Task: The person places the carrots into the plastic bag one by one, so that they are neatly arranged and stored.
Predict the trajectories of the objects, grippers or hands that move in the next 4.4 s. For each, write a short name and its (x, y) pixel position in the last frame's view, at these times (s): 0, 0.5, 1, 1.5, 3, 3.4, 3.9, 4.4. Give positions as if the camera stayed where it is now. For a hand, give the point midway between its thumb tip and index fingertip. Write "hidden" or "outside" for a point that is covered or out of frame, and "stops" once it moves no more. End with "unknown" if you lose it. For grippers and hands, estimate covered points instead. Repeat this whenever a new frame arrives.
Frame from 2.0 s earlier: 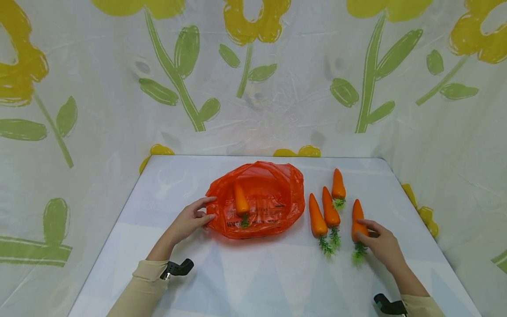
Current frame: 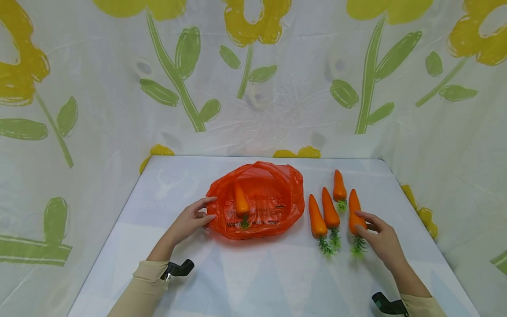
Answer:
orange toy carrot: (356, 213) (349, 211) (342, 207) (331, 205) (309, 194) (300, 194) (293, 195) (286, 196)
right hand: (355, 219) (348, 216) (341, 214) (333, 211) (309, 203) (302, 203) (294, 204) (287, 203)

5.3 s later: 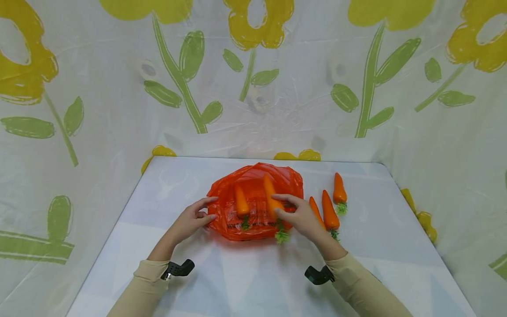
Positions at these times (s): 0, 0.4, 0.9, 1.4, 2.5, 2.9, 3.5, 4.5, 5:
orange toy carrot: (273, 199) (267, 197) (262, 197) (260, 194) (257, 191) (255, 194) (250, 199) stops
right hand: (271, 204) (265, 202) (260, 201) (257, 198) (253, 193) (251, 195) (246, 201) stops

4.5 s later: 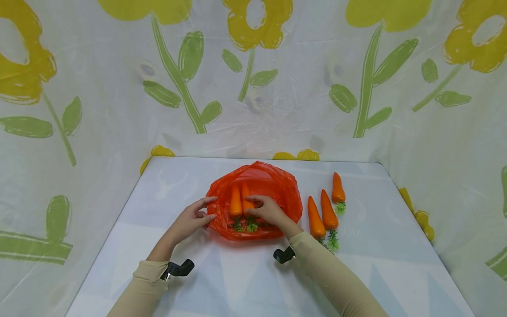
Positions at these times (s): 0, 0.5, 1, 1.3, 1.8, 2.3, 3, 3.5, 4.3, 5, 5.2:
right hand: (242, 205) (245, 204) (247, 203) (248, 203) (252, 203) (257, 202) (264, 203) (273, 202) (283, 204) (294, 201) (298, 202)

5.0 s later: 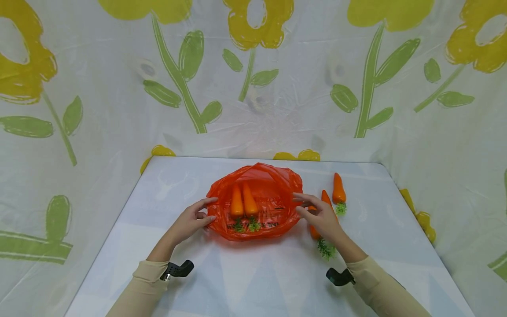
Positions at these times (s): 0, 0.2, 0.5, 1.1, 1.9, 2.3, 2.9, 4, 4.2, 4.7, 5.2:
right hand: (294, 202) (298, 203) (302, 203) (310, 202) (322, 199) (329, 195) (338, 192) (340, 190) (338, 190) (336, 192) (337, 195)

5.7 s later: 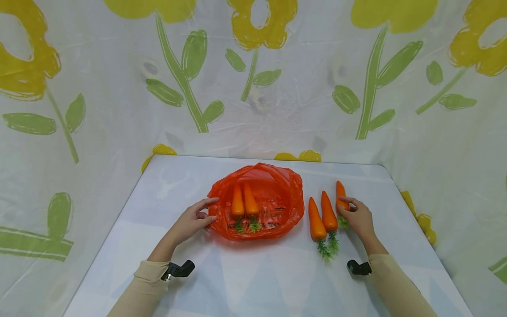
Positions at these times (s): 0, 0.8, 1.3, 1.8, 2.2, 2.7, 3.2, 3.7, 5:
orange toy carrot: (341, 197) (343, 203) (345, 209) (346, 209) (347, 209) (346, 208) (347, 207) (345, 205) (337, 203)
right hand: (339, 203) (341, 212) (344, 217) (345, 217) (346, 217) (346, 216) (346, 214) (346, 213) (339, 212)

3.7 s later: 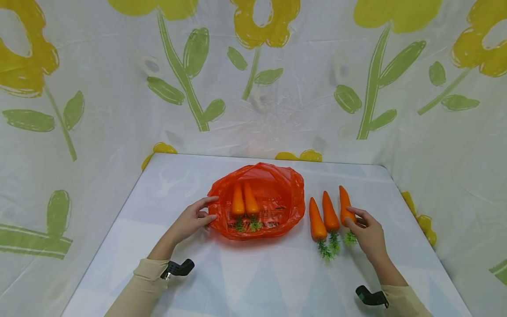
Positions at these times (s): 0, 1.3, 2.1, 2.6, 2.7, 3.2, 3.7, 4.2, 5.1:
orange toy carrot: (346, 205) (339, 204) (336, 202) (333, 201) (333, 201) (330, 201) (327, 199) (323, 200) (311, 206)
right hand: (347, 213) (340, 213) (338, 211) (336, 211) (336, 211) (333, 212) (331, 212) (327, 212) (317, 216)

